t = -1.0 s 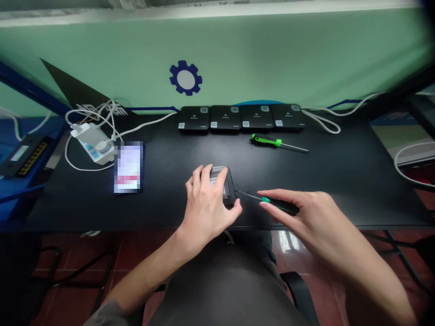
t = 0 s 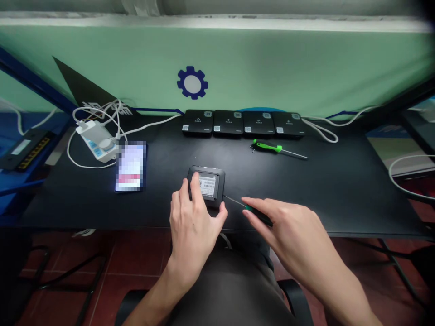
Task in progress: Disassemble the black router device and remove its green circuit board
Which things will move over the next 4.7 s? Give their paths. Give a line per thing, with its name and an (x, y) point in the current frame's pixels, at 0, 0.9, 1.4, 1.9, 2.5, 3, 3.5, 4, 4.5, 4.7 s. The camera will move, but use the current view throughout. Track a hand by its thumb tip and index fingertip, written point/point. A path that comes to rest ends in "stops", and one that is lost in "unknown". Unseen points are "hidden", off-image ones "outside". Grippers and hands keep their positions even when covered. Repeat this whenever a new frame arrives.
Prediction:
black router casing: (207, 187) (207, 188) (207, 185) (217, 178) (216, 178) (217, 179) (220, 181) stops
screwdriver with teal and black handle: (250, 209) (249, 210) (245, 216) (255, 211) (249, 214) (247, 216) (247, 221) (263, 223) (265, 219) (262, 218)
left hand: (216, 201)/(198, 173) (213, 205)/(205, 191) (215, 202)/(204, 190) (224, 200)/(207, 179) (218, 195)/(207, 169) (213, 195)/(207, 178) (212, 200)/(208, 187) (214, 202)/(210, 193) stops
right hand: (249, 212)/(242, 201) (245, 211)/(239, 203) (241, 213)/(236, 206) (255, 210)/(248, 203) (248, 214)/(239, 207) (244, 215)/(235, 210) (246, 223)/(237, 213) (262, 224)/(253, 215) (260, 218)/(254, 211) (259, 217)/(252, 211)

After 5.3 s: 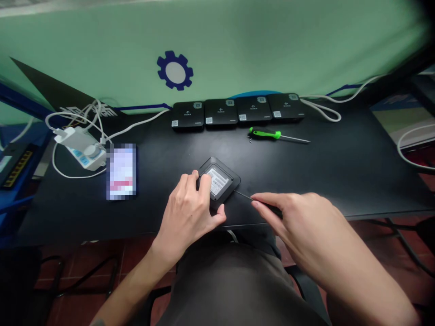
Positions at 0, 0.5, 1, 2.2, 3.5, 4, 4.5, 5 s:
black router casing: (218, 181) (217, 179) (216, 179) (215, 179) (213, 176) (214, 177) (215, 176) (229, 188)
screwdriver with teal and black handle: (263, 204) (262, 199) (257, 206) (243, 185) (258, 198) (251, 203) (256, 206) (256, 191)
left hand: (214, 201)/(209, 189) (214, 199)/(207, 186) (213, 197)/(206, 186) (214, 198)/(206, 186) (212, 195)/(202, 188) (222, 191)/(206, 171) (220, 185)/(209, 167) (233, 203)/(209, 183)
right hand: (253, 205)/(252, 208) (252, 197)/(249, 203) (255, 208)/(246, 201) (250, 179)/(260, 186) (252, 197)/(243, 191) (251, 205)/(242, 193) (257, 207)/(246, 204) (234, 199)/(235, 172)

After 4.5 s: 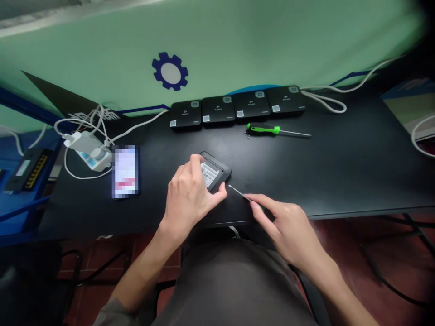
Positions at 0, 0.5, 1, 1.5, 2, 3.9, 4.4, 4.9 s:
black router casing: (213, 173) (224, 185) (231, 187) (237, 186) (238, 189) (240, 187) (239, 189) (235, 187)
screwdriver with teal and black handle: (254, 203) (252, 187) (248, 184) (251, 176) (259, 185) (261, 183) (258, 184) (255, 182)
left hand: (218, 182)/(206, 164) (228, 199)/(203, 181) (232, 205)/(205, 186) (235, 215)/(216, 169) (235, 226)/(221, 163) unknown
right hand: (254, 204)/(245, 201) (228, 195)/(232, 169) (230, 198)/(230, 184) (236, 212)/(235, 165) (236, 227)/(238, 161) (237, 217)/(242, 163) (238, 221)/(240, 164) (229, 218)/(239, 161)

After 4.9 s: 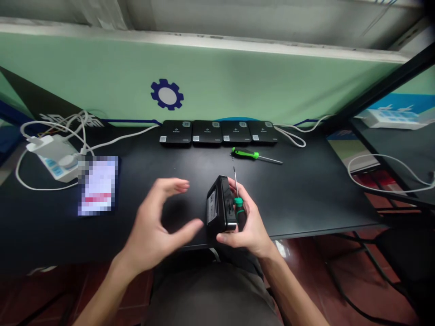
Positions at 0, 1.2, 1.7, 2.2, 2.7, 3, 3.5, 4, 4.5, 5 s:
black router casing: (221, 206) (209, 206) (209, 207) (209, 207) (208, 207) (207, 207) (208, 207) (209, 206) (208, 207) (206, 208)
screwdriver with teal and black handle: (239, 201) (263, 213) (258, 209) (257, 207) (255, 204) (255, 206) (255, 207) (256, 205) (252, 193) (248, 191)
left hand: (205, 228)/(198, 184) (204, 228)/(218, 186) (204, 229)/(218, 187) (204, 230)/(216, 188) stops
right hand: (214, 238)/(225, 180) (255, 213)/(253, 215) (251, 209)/(249, 212) (251, 207)/(249, 211) (247, 205)/(248, 209) (248, 208)/(249, 212) (250, 208)/(250, 212) (247, 206)/(249, 210) (242, 198)/(245, 201) (239, 197)/(244, 202)

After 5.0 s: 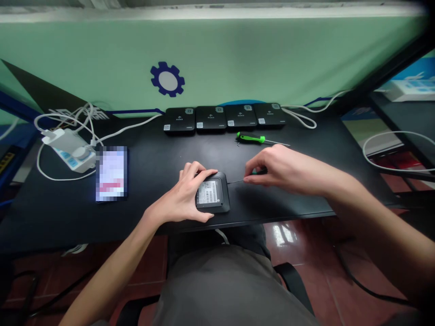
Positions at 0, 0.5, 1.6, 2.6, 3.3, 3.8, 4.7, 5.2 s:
black router casing: (212, 193) (213, 191) (203, 188) (199, 193) stops
screwdriver with teal and black handle: (254, 174) (251, 175) (238, 200) (253, 204) (248, 199) (241, 205) (243, 203) (242, 194)
left hand: (212, 213)/(220, 174) (213, 213)/(220, 172) (219, 196)/(196, 173) (200, 206)/(199, 180) (197, 213)/(202, 188) (202, 209)/(205, 183) (205, 208)/(202, 187) (204, 212)/(203, 191)
right hand: (245, 180)/(250, 185) (243, 179)/(245, 183) (235, 201)/(229, 197) (248, 203)/(242, 204) (242, 198)/(237, 200) (237, 205)/(229, 201) (240, 202)/(232, 201) (237, 193)/(231, 193)

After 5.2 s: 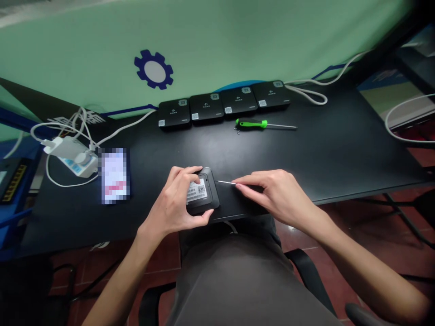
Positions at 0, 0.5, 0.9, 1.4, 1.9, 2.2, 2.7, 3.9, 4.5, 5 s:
black router casing: (200, 190) (200, 193) (200, 195) (199, 194) (199, 192) (200, 185) (205, 181) (246, 188) (259, 176) (267, 158)
green circuit board: hidden hidden hidden hidden hidden hidden hidden (208, 185) (190, 177) (195, 175)
screwdriver with teal and black handle: (245, 186) (244, 181) (243, 178) (240, 190) (240, 191) (236, 200) (221, 189) (238, 151) (269, 154) (291, 156)
left hand: (207, 207)/(202, 186) (206, 210)/(204, 189) (205, 212)/(203, 191) (204, 211)/(202, 192) (204, 207)/(204, 190) (208, 196)/(204, 173) (202, 180)/(199, 167) (205, 171)/(204, 167) (188, 167)/(181, 163) (195, 172)/(174, 157)
right hand: (239, 185)/(233, 186) (239, 181)/(233, 181) (239, 182)/(235, 185) (236, 189)/(229, 190) (237, 191)/(236, 197) (225, 190)/(222, 185) (201, 190)/(203, 171) (248, 174)/(231, 175) (283, 154)/(239, 166) (262, 164)/(270, 163)

